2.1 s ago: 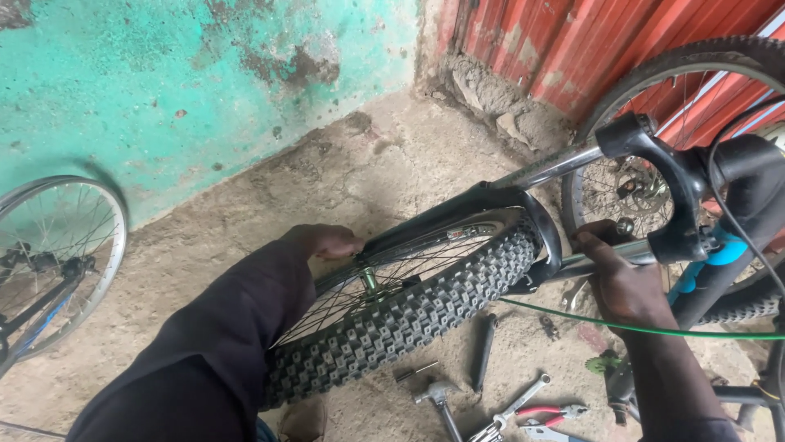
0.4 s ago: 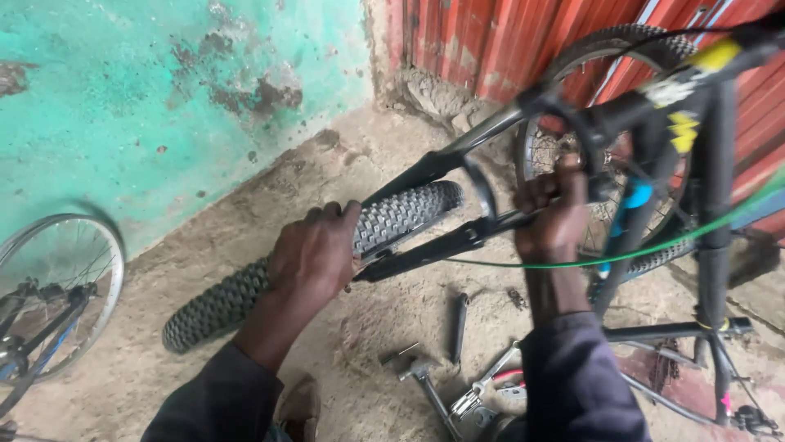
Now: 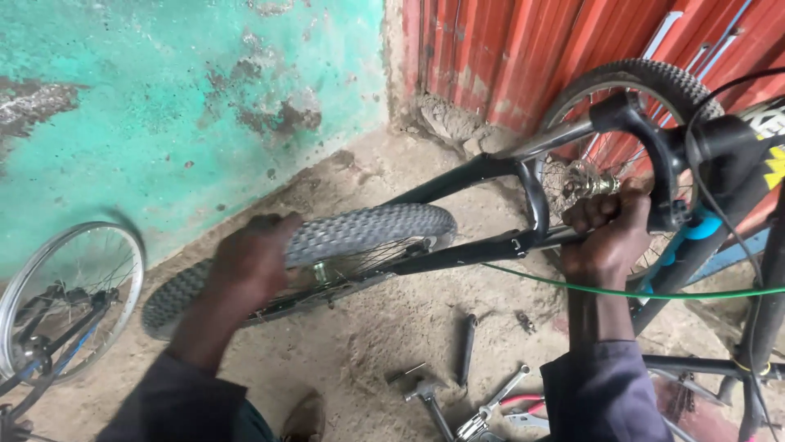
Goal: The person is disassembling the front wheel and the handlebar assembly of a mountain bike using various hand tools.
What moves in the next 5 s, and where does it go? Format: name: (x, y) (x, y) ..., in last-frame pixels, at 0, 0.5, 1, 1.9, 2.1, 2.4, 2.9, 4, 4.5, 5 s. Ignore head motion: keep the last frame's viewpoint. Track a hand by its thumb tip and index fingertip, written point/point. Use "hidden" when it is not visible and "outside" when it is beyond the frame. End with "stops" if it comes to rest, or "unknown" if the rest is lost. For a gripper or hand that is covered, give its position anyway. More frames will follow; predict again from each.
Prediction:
knobby front wheel with green hub: (307, 270) (259, 281) (246, 286) (271, 250) (270, 246) (279, 248) (279, 245) (266, 255) (262, 253) (257, 252)
black bike frame with fork and handlebar: (751, 160) (742, 173) (668, 185) (531, 191) (520, 193) (519, 202) (521, 212) (514, 271) (519, 283) (519, 283)
left hand: (294, 275)/(298, 220) (164, 318)/(147, 272) (230, 289)/(214, 249) (239, 230)/(212, 213) (240, 228)/(218, 216) (270, 224)/(241, 205) (271, 222)/(240, 198) (285, 220)/(250, 193) (284, 214)/(263, 188) (283, 211)/(264, 185)
right hand: (631, 191)/(627, 201) (616, 197)/(613, 198) (575, 207)/(567, 216) (476, 217)/(483, 224) (465, 223)/(464, 231) (464, 234)/(464, 241) (469, 291)/(468, 296) (481, 410)/(479, 416) (420, 419)/(417, 426) (345, 341)/(341, 351)

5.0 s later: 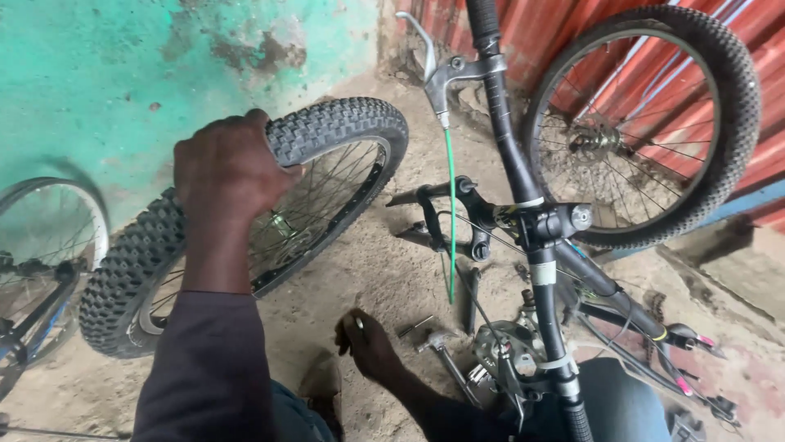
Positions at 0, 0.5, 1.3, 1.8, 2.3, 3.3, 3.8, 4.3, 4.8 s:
knobby front wheel with green hub: (260, 226) (253, 234) (279, 235) (275, 232) (272, 228) (307, 185) (324, 170) (324, 170) (294, 183)
small steel spanner: (359, 324) (464, 266) (578, 108) (534, 203) (476, 266) (374, 292) stops
left hand: (290, 177)/(263, 147) (292, 179)/(263, 148) (304, 175)/(263, 151) (302, 175)/(252, 144) (301, 168)/(252, 146) (295, 153)/(263, 164) (266, 157)/(253, 146) (285, 154)/(253, 151) (300, 111)/(312, 148)
right hand: (349, 318)/(344, 329) (456, 247)/(423, 249) (594, 95)/(580, 94) (552, 170)/(540, 165) (481, 248)/(460, 251) (366, 280)/(379, 284) (346, 215)/(350, 205) (347, 205)/(347, 216) (368, 168)/(350, 167)

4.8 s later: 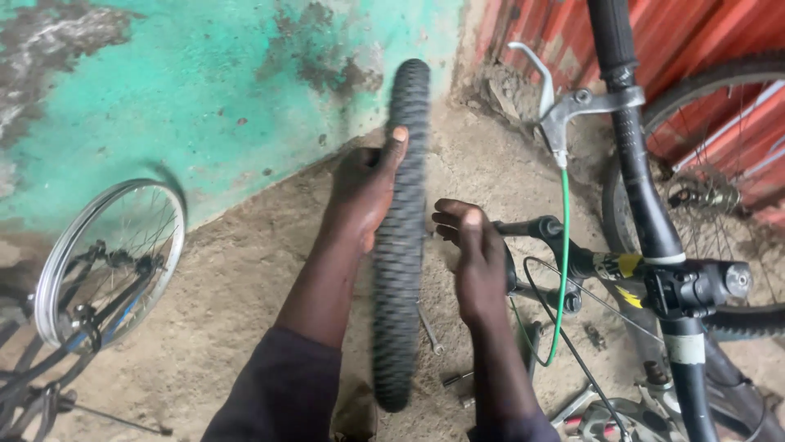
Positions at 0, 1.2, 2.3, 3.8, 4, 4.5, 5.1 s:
knobby front wheel with green hub: (401, 239) (455, 256) (309, 195) (322, 155) stops
black bike frame with fork and handlebar: (638, 289) (638, 289) (638, 289) (638, 289) (638, 289) (734, 267) (738, 203)
left hand: (400, 140)/(403, 178) (410, 259)/(405, 259) (223, 160)/(154, 137) (593, 240)/(553, 191) (751, 416)/(761, 362) outside outside
right hand: (468, 212)/(443, 204) (462, 330)/(517, 292) (383, 161)/(393, 99) outside outside outside outside

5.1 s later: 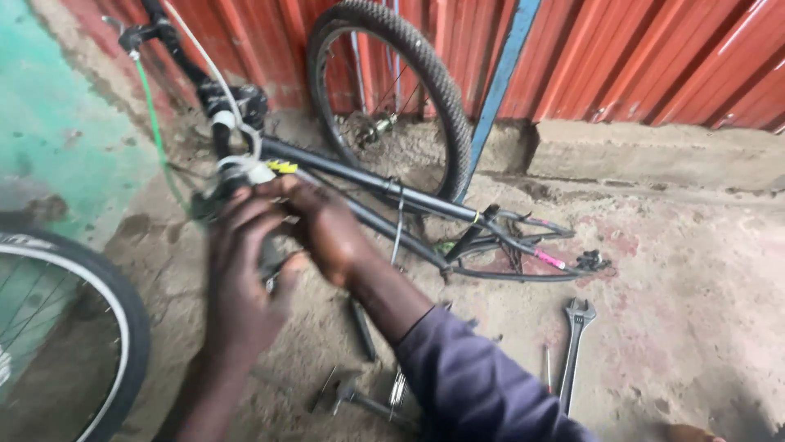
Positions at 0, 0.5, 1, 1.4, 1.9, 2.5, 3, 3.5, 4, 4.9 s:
black bike frame with fork and handlebar: (282, 166) (272, 172) (279, 199) (286, 206) (263, 230) (279, 222) (270, 232) (268, 235) (265, 231) (279, 238)
left hand: (310, 263)/(280, 217) (72, 258)/(110, 265) outside/(5, 301) outside outside outside outside outside outside (140, 238)/(151, 262)
right hand: (293, 186)/(266, 193) (357, 187)/(376, 176) (339, 213)/(363, 205) (331, 218)/(350, 215) (311, 243)/(333, 238) (318, 237)/(334, 224) (324, 244)/(328, 221) (309, 238)/(328, 222) (308, 236)/(329, 238) (314, 247)/(332, 235)

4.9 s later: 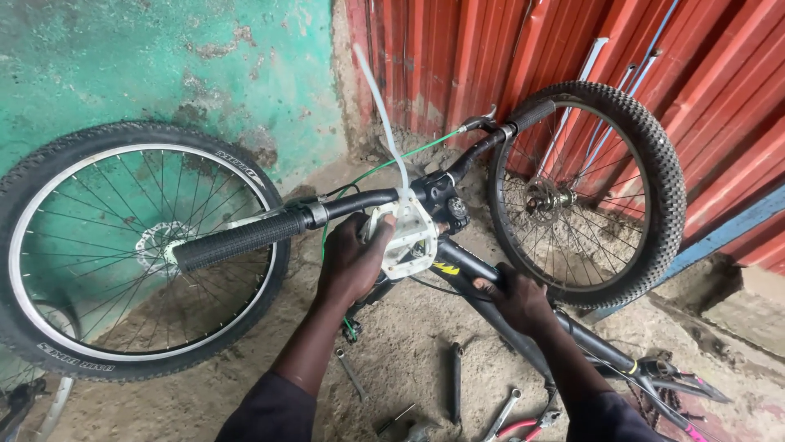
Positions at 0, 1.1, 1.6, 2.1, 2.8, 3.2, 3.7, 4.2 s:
black bike frame with fork and handlebar: (448, 262) (457, 233) (460, 254) (450, 263) (449, 286) (453, 287) (458, 283) (458, 290)
black folding multi-tool: hidden hidden hidden hidden (533, 237) (514, 214) (509, 215) (492, 230)
left hand: (394, 220)/(380, 238) (472, 191)/(438, 157) (469, 225)/(433, 170) (457, 235)/(426, 181) (450, 266)/(410, 212) (458, 262)/(413, 208) (459, 263)/(416, 205) (461, 260)/(419, 206)
right hand: (476, 284)/(490, 280) (466, 305)/(457, 281) unknown

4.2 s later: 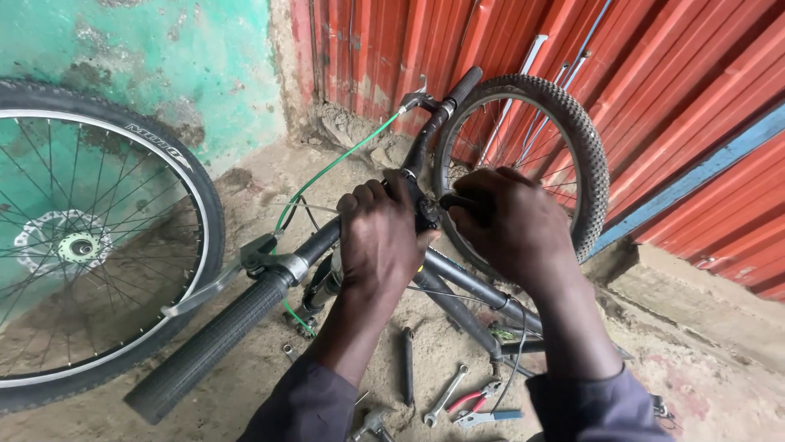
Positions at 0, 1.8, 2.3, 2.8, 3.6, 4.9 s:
black folding multi-tool: (464, 203) (414, 163) (485, 205) (423, 150) (482, 188) (474, 211)
left hand: (428, 236)/(385, 180) (424, 241)/(393, 211) (421, 237)/(387, 182) (423, 239)/(389, 198) (421, 236)/(391, 180) (432, 237)/(394, 177)
right hand: (448, 212)/(452, 186) (395, 194)/(391, 146) (474, 206)/(495, 190) (386, 172)/(405, 133) (454, 173)/(474, 145) (489, 204)/(495, 195)

